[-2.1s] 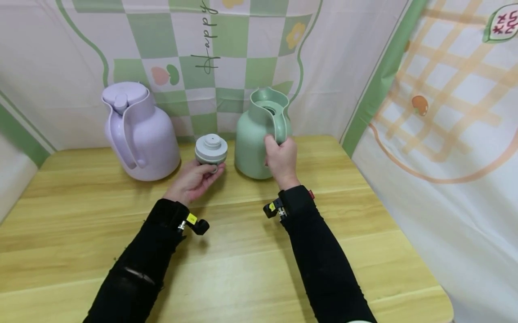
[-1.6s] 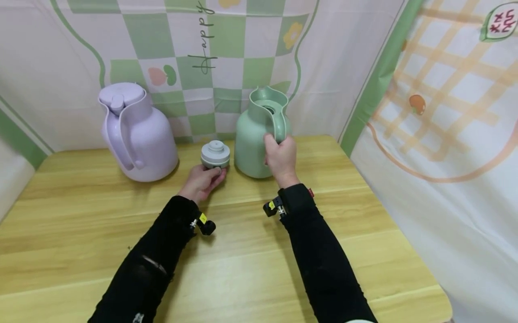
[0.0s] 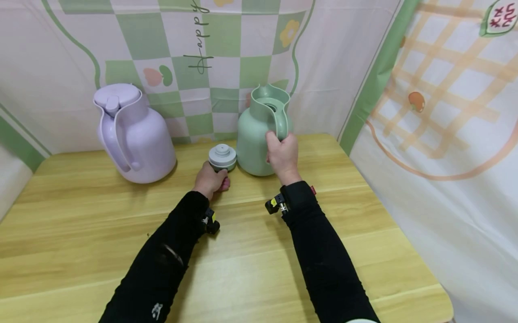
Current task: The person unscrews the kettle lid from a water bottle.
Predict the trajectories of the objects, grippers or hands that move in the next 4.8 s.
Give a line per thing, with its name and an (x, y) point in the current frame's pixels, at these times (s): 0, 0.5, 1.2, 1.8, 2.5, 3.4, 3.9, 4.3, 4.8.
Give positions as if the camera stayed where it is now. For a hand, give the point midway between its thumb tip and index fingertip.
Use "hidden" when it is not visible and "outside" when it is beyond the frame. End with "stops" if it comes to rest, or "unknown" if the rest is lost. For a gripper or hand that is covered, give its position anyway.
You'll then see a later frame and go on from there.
left hand: (233, 169) (233, 170) (233, 170) (233, 168) (234, 168) (218, 158) (205, 150) (202, 161) (199, 174)
right hand: (282, 141) (282, 140) (283, 141) (282, 141) (281, 142) (279, 138) (282, 140) (240, 158) (225, 170)

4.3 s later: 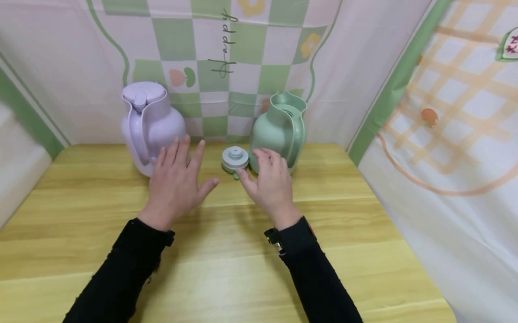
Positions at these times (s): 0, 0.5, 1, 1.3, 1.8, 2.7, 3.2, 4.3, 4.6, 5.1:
left hand: (220, 161) (216, 173) unknown
right hand: (257, 160) (241, 171) unknown

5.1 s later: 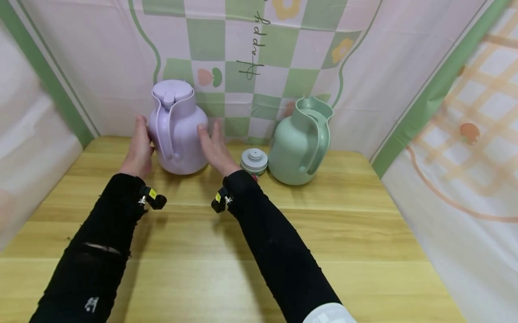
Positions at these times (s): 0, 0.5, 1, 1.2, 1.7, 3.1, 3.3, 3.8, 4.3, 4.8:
purple thermos kettle: (179, 132) (179, 133) (184, 137) (187, 140) (193, 147) (216, 166) (219, 168) (227, 172) (233, 172) (234, 173)
purple kettle lid: (172, 92) (173, 92) (178, 95) (181, 98) (188, 105) (216, 123) (219, 124) (229, 129) (236, 130) (237, 131)
left hand: (155, 116) (164, 116) (170, 122) (171, 128) (174, 136) (194, 143) (200, 145) (210, 149) (214, 151) (215, 151)
right hand: (221, 121) (217, 122) (221, 127) (223, 128) (232, 135) (261, 146) (263, 148) (271, 151) (276, 151) (278, 152)

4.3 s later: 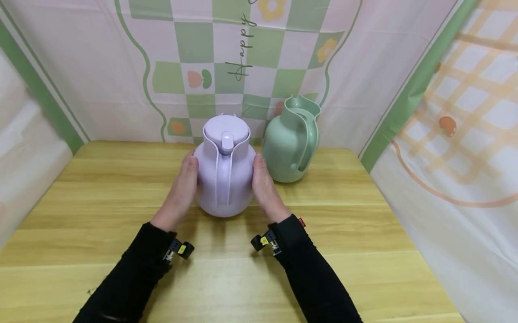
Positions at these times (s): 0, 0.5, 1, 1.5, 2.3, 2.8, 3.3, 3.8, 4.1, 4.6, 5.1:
left hand: (206, 151) (206, 151) (206, 152) (205, 153) (208, 153) (208, 153) (209, 150) (219, 121) (247, 124) (252, 136) (252, 137)
right hand: (267, 149) (268, 150) (271, 149) (275, 148) (225, 181) (218, 184) (223, 185) (228, 187) stops

